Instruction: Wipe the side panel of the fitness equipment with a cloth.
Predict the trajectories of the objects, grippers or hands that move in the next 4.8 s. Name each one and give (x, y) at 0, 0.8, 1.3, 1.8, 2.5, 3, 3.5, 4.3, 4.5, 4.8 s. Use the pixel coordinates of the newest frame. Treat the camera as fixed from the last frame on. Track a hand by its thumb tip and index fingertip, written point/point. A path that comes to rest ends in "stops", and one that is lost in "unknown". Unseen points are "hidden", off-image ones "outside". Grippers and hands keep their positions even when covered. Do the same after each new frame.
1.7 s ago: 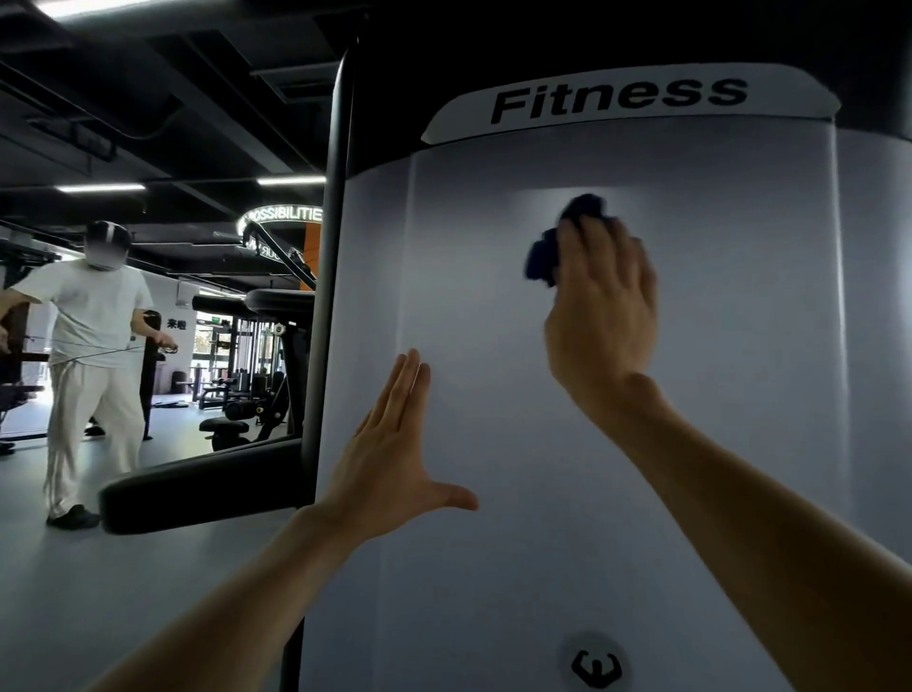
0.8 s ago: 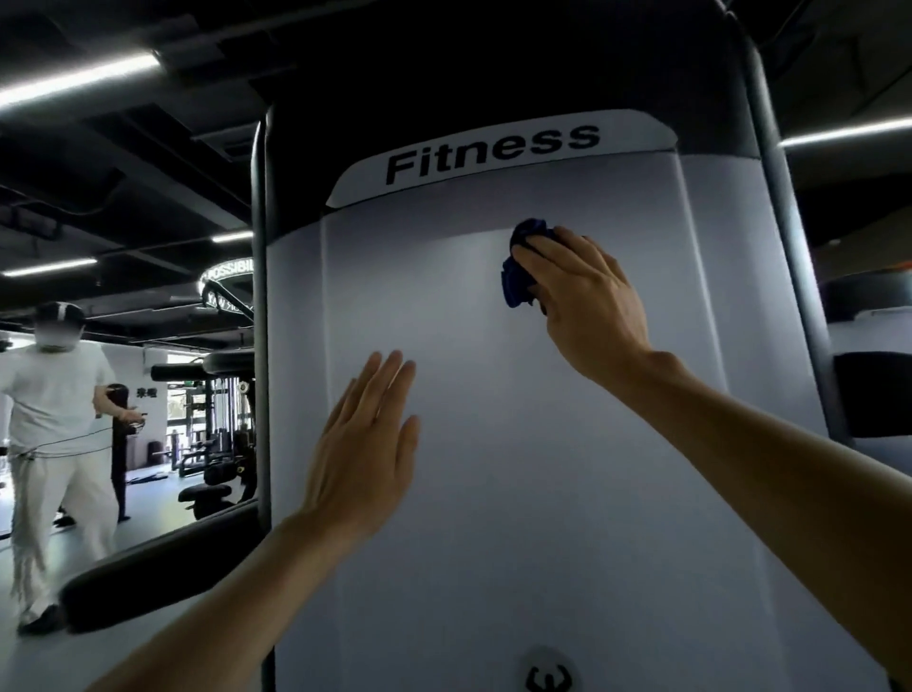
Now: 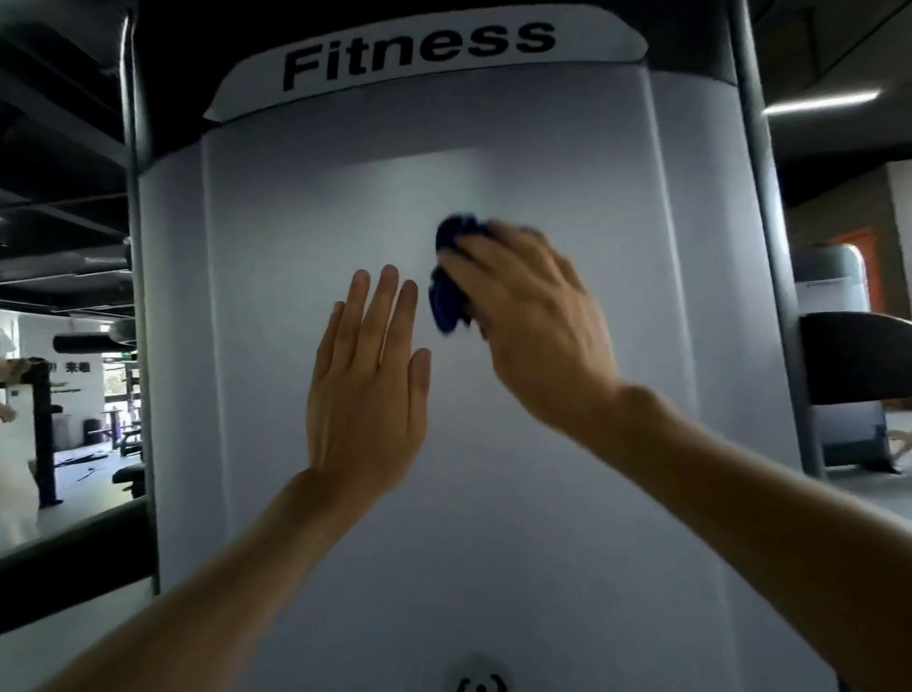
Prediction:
blue cloth: (459, 268) (535, 428) (561, 442) (588, 254) (646, 376) (588, 384) (585, 331) (426, 301) (553, 249) (471, 262)
left hand: (416, 343)/(398, 283) (470, 338)/(446, 264) (469, 338)/(445, 264) (472, 343)/(443, 266) (445, 344)/(448, 275) (396, 374)/(382, 304) (405, 368)/(384, 302) (406, 374)/(383, 321) (408, 377)/(384, 311) (413, 378)/(387, 315)
right hand: (489, 299)/(460, 243) (566, 462)/(516, 411) (583, 463)/(554, 416) (598, 289)/(594, 231) (642, 402)/(661, 352) (585, 425)/(597, 366) (599, 369)/(595, 314) (449, 343)/(417, 276) (581, 296)/(565, 229) (491, 319)/(464, 244)

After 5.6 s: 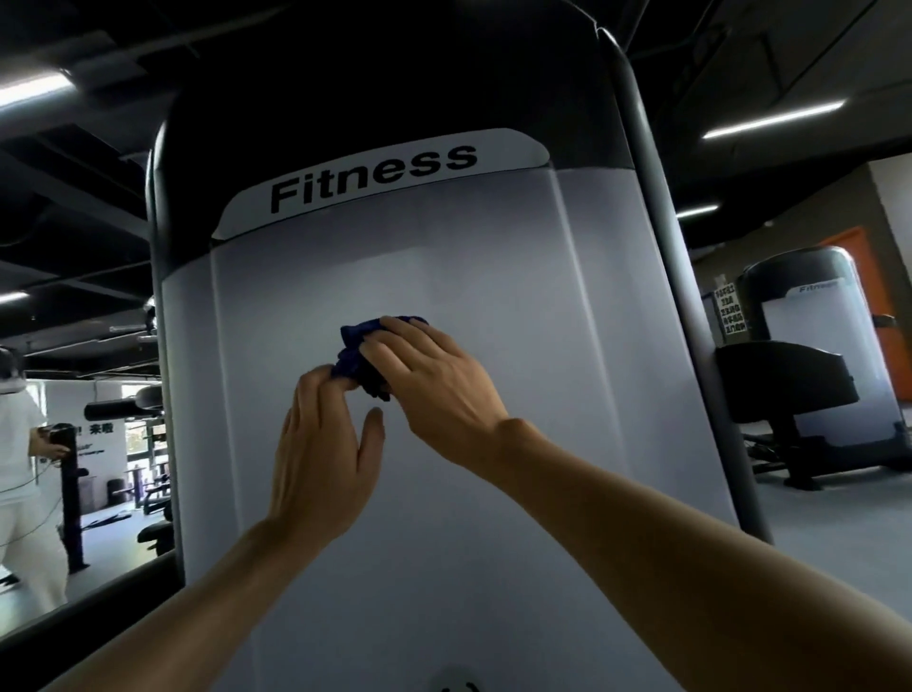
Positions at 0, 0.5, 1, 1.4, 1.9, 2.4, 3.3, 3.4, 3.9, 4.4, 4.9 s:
blue cloth: (368, 352) (497, 283) (577, 260) (609, 448) (581, 267) (630, 364) (666, 317) (689, 426) (644, 211) (684, 437) (564, 433)
left hand: (375, 409)/(356, 379) (521, 304)/(486, 252) (581, 290)/(591, 254) (628, 506)/(623, 447) (592, 289)/(583, 263) (630, 377)/(634, 339) (647, 338)/(661, 305) (667, 435)/(694, 408) (641, 227)/(640, 198) (668, 458)/(690, 427) (549, 451)/(578, 408)
right hand: (405, 377)/(373, 346) (522, 334)/(503, 282) (597, 433)/(637, 364) (638, 538)/(674, 461) (627, 568)/(677, 473) (625, 562)/(694, 468) (634, 559)/(696, 478) (634, 559)/(699, 481) (644, 545)/(712, 448) (648, 565)/(706, 481) (623, 572)/(692, 488)

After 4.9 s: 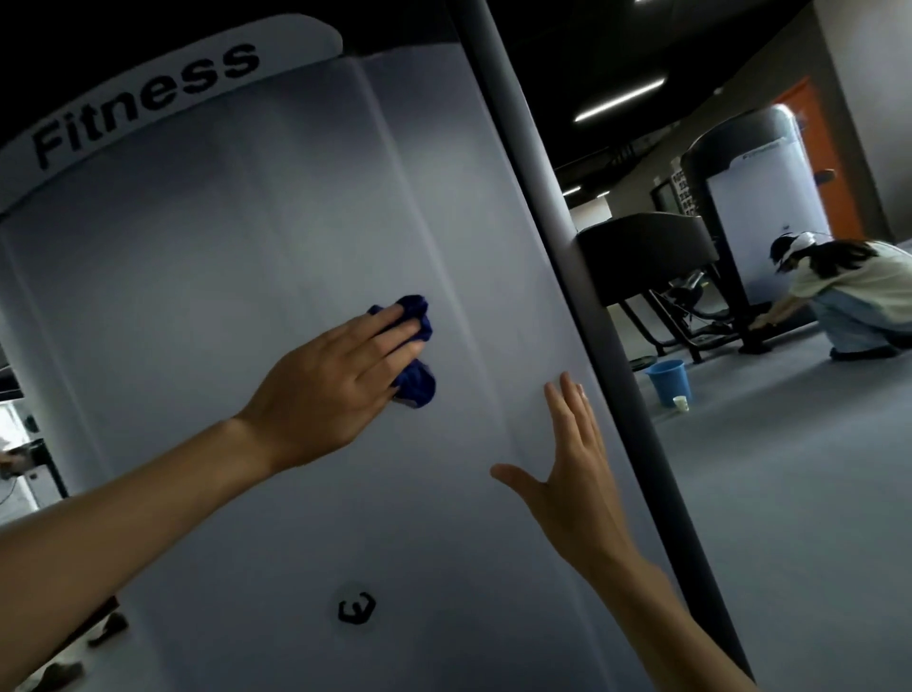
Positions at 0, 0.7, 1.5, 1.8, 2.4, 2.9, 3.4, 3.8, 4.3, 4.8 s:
blue cloth: (408, 351) (429, 310) (519, 254) (396, 279) (530, 212) (383, 229) (455, 203) (427, 290) (309, 437) (150, 510)
left hand: (396, 372)/(417, 323) (420, 330)/(434, 284) (517, 278)/(531, 231) (395, 308)/(404, 252) (534, 232)/(536, 181) (389, 258)/(384, 204) (457, 231)/(454, 185) (421, 313)/(429, 271) (302, 485)/(295, 417) (187, 548)/(108, 464)
right hand: (490, 468)/(551, 378) (488, 430)/(553, 339) (470, 412)/(550, 324) (446, 382)/(524, 295) (451, 381)/(524, 293) (455, 380)/(531, 296) (455, 381)/(529, 296) (448, 413)/(494, 330) (312, 486)/(321, 409) (137, 581)/(97, 518)

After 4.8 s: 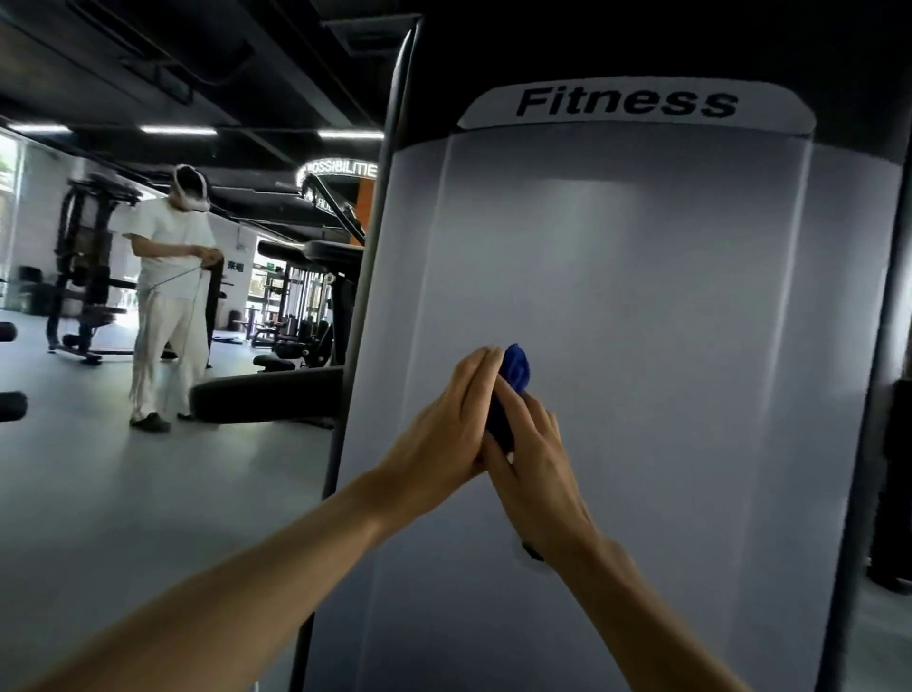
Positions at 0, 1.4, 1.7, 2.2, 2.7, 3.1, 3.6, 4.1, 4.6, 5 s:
blue cloth: (507, 391) (378, 359) (366, 380) (356, 332) (373, 355) (372, 428) (386, 440) (412, 454) (432, 480) (463, 454)
left hand: (499, 428)/(505, 347) (400, 505)/(350, 438) (389, 504)/(345, 441) (386, 508)/(333, 446) (386, 512)/(334, 457) (391, 514)/(350, 466) (398, 515)/(367, 471) (401, 525)/(386, 476) (415, 544)/(391, 478) (413, 546)/(391, 477)
right hand: (481, 431)/(481, 376) (381, 375)/(377, 364) (356, 417)/(353, 382) (364, 366)/(353, 338) (372, 372)/(363, 358) (380, 439)/(361, 426) (389, 455)/(372, 437) (424, 474)/(396, 451) (448, 500)/(417, 477) (471, 486)/(447, 448)

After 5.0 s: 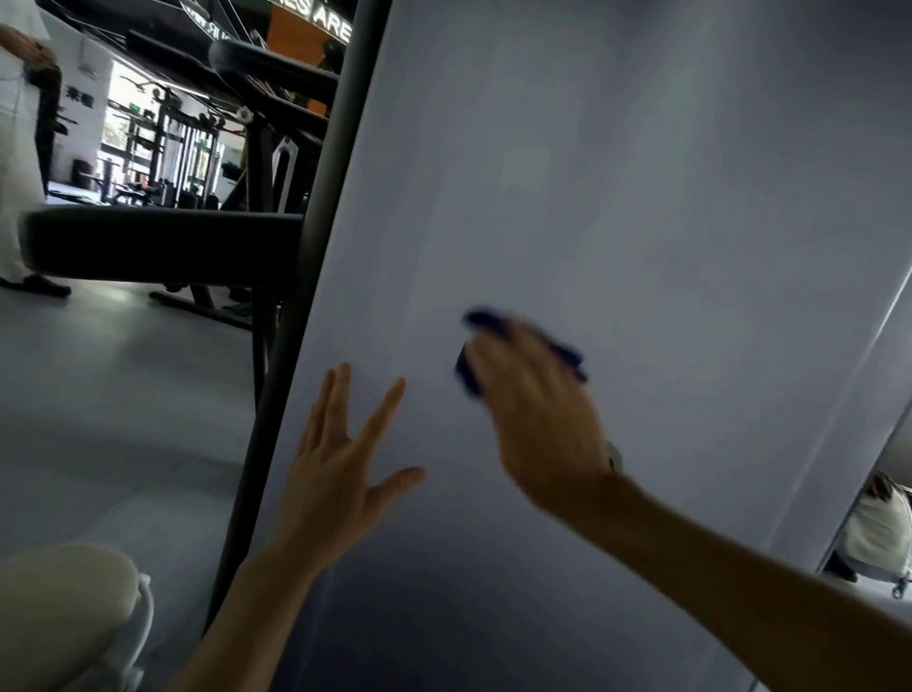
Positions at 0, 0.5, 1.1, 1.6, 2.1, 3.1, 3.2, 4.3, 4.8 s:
blue cloth: (506, 352) (441, 404) (374, 332) (416, 314) (434, 310) (508, 321) (480, 297) (371, 183) (582, 170)
left hand: (426, 467)/(395, 376) (423, 471)/(312, 378) (412, 471)/(316, 370) (437, 460)/(357, 356) (439, 454)/(381, 354) (437, 453)/(385, 348) (441, 454)/(384, 349) (430, 449)/(383, 349) (461, 467)/(420, 366)
right hand: (511, 395)/(485, 343) (443, 443)/(414, 393) (371, 371)/(349, 328) (397, 345)/(386, 306) (434, 348)/(409, 294) (498, 364)/(480, 288) (473, 342)/(452, 279) (352, 199)/(337, 150) (584, 180)/(599, 101)

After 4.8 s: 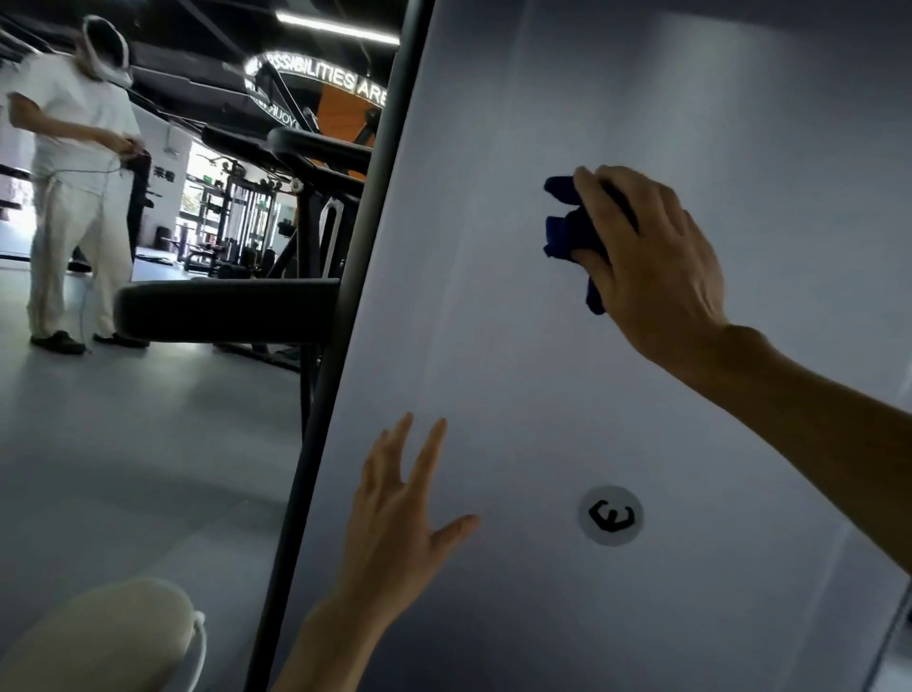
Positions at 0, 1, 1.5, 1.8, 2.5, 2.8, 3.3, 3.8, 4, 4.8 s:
blue cloth: (581, 235) (570, 375) (652, 301) (622, 388) (749, 287) (654, 456) (789, 357) (469, 407) (471, 417) (636, 414)
left hand: (482, 515)/(439, 419) (512, 452)/(513, 304) (523, 460)/(553, 310) (532, 470)/(565, 321) (526, 495)/(562, 329) (526, 496)/(561, 332) (526, 496)/(561, 333) (486, 489)/(450, 359) (477, 502)/(436, 362) (501, 510)/(473, 361)
right hand: (583, 244)/(591, 177) (581, 414)/(558, 357) (661, 343)/(667, 285) (657, 425)/(626, 361) (768, 331)/(759, 274) (694, 484)/(648, 438) (787, 413)/(802, 350) (462, 468)/(465, 404) (495, 460)/(483, 399) (646, 462)/(663, 410)

